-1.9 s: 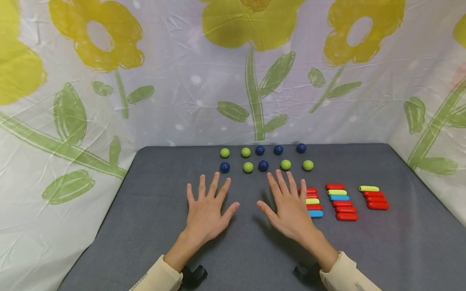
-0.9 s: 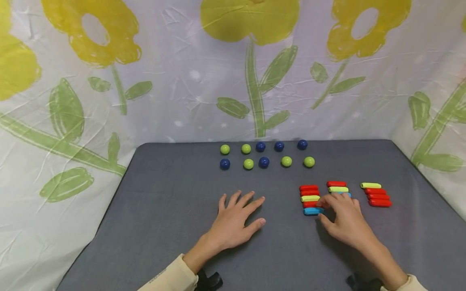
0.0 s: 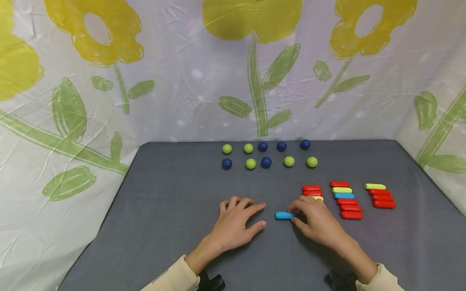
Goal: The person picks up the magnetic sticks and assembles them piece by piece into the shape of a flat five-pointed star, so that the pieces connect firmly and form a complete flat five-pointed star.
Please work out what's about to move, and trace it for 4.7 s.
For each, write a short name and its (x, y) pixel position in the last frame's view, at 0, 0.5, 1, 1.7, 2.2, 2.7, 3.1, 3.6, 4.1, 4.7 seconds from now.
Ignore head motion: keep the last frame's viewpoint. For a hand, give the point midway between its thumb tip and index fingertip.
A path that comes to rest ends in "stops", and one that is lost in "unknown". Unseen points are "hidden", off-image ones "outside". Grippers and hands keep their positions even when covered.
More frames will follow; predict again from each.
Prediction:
light blue magnetic stick: (285, 216) (273, 217) (263, 218) (261, 216) (259, 214) (259, 214) (252, 212) (250, 213) (247, 212) (247, 210)
left hand: (259, 212) (257, 216) (255, 219) (253, 217) (251, 215) (250, 216) (243, 214) (243, 215) (240, 215) (240, 214)
right hand: (283, 216) (271, 217) (261, 218) (256, 217) (253, 216) (253, 216) (253, 211) (255, 200) (284, 167) (300, 165)

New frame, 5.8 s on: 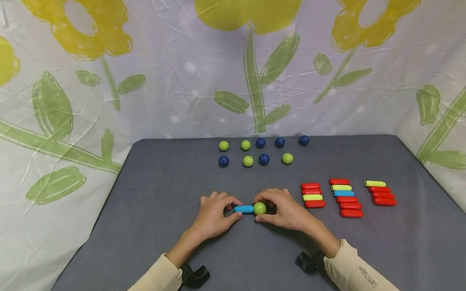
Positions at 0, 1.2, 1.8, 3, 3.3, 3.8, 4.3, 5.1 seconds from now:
light blue magnetic stick: (244, 209) (238, 203) stops
green magnetic ball: (260, 209) (246, 216) (235, 220) (224, 208) (225, 208) (225, 207) (225, 207) hidden
green magnetic ball: (288, 158) (288, 158) (288, 158) (283, 167) (269, 181) (254, 197) (254, 202) (249, 208)
left hand: (236, 210) (229, 201) (232, 203) stops
right hand: (249, 211) (241, 216) (242, 214) (274, 167) (260, 181) (245, 198) (245, 203) (247, 206)

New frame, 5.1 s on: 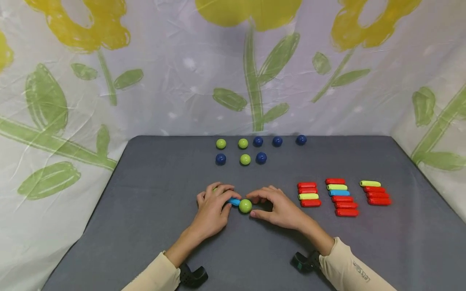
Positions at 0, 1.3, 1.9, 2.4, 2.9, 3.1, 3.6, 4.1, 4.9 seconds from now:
red magnetic stick: (310, 203) (310, 203) (312, 203) (290, 210) (277, 215) (270, 215) (262, 215) stops
right hand: (244, 204) (297, 199) (303, 205) (282, 212) (268, 218) (262, 218) (252, 217) (250, 220) (250, 216)

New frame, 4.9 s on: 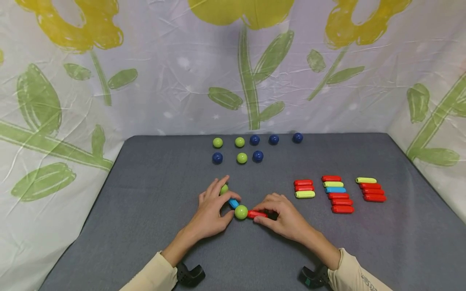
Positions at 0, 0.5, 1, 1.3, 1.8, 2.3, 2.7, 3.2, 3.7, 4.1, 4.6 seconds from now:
light blue magnetic stick: (233, 203) (235, 199) (269, 226) (274, 227) (274, 226) (276, 229) (283, 240) stops
green magnetic ball: (224, 189) (221, 203) (271, 241) (278, 241) (278, 240) (279, 242) (288, 253) stops
green magnetic ball: (241, 212) (250, 196) (268, 205) (270, 205) (272, 204) (272, 206) (276, 215) stops
red magnetic stick: (258, 214) (258, 186) (257, 195) (258, 196) (259, 196) (259, 197) (262, 206) (262, 207) (266, 210) (267, 209) (263, 207)
red magnetic stick: (303, 182) (303, 182) (303, 182) (303, 182) (303, 182) (303, 182) (303, 182) (303, 182) (303, 182) (302, 182) (287, 179)
left hand: (232, 205) (228, 200) (258, 231) (246, 220) (228, 201) (239, 190) (268, 176) (289, 174) (296, 180) (297, 184) (286, 183)
right hand: (247, 215) (259, 194) (254, 199) (256, 200) (257, 200) (257, 203) (262, 212) stops

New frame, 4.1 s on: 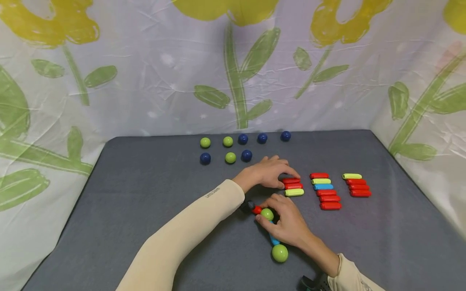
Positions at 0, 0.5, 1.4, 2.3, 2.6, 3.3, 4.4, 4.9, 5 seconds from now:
light blue magnetic stick: (274, 239) (274, 239) (274, 238) (268, 230) (269, 229) (269, 230) (264, 224) stops
green magnetic ball: (280, 253) (280, 253) (279, 252) (270, 245) (270, 245) (271, 246) (267, 238) stops
green magnetic ball: (267, 214) (266, 215) (268, 214) (267, 208) (267, 208) (268, 208) (261, 203) stops
red magnetic stick: (257, 209) (253, 208) (253, 206) (254, 199) (254, 199) (254, 199) (247, 195) stops
red magnetic stick: (291, 180) (277, 178) (257, 185) (243, 212) (250, 234) (253, 242) (249, 237) stops
dark blue magnetic ball: (205, 158) (205, 158) (205, 158) (205, 158) (205, 158) (205, 158) (207, 161) (214, 177) (217, 179)
left hand: (286, 182) (275, 182) (256, 188) (244, 214) (250, 237) (253, 242) (206, 159) (212, 176) (215, 179)
right hand: (252, 213) (251, 214) (253, 210) (252, 205) (253, 204) (252, 205) (246, 199) stops

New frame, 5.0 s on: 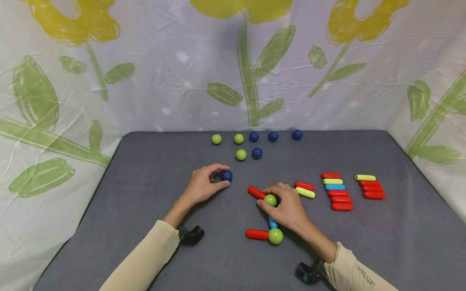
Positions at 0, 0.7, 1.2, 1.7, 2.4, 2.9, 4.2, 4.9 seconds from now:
light blue magnetic stick: (272, 222) (273, 223) (273, 223) (273, 224) (265, 217) (249, 209) hidden hidden
green magnetic ball: (275, 236) (276, 238) (276, 238) (275, 238) (256, 230) (233, 211) (266, 215) (267, 214)
green magnetic ball: (270, 200) (270, 201) (270, 201) (269, 202) (274, 202) (265, 205) (281, 190) (283, 190)
red magnetic stick: (256, 192) (256, 194) (255, 195) (254, 196) (265, 189) (266, 190) (272, 179) (274, 179)
red magnetic stick: (257, 234) (257, 236) (258, 236) (257, 237) (244, 218) (227, 197) (251, 209) (252, 208)
dark blue magnetic ball: (226, 175) (238, 187) (241, 189) (240, 189) (258, 178) (268, 178) (264, 169) (266, 169)
green magnetic ball: (241, 154) (241, 154) (241, 154) (241, 154) (241, 154) (241, 154) (241, 154) (241, 178)
left hand: (225, 175) (236, 187) (239, 188) (238, 187) (239, 219) (224, 198) (234, 183) (237, 178)
right hand: (254, 197) (254, 197) (254, 197) (253, 199) (255, 194) (253, 197) (250, 210) (248, 208)

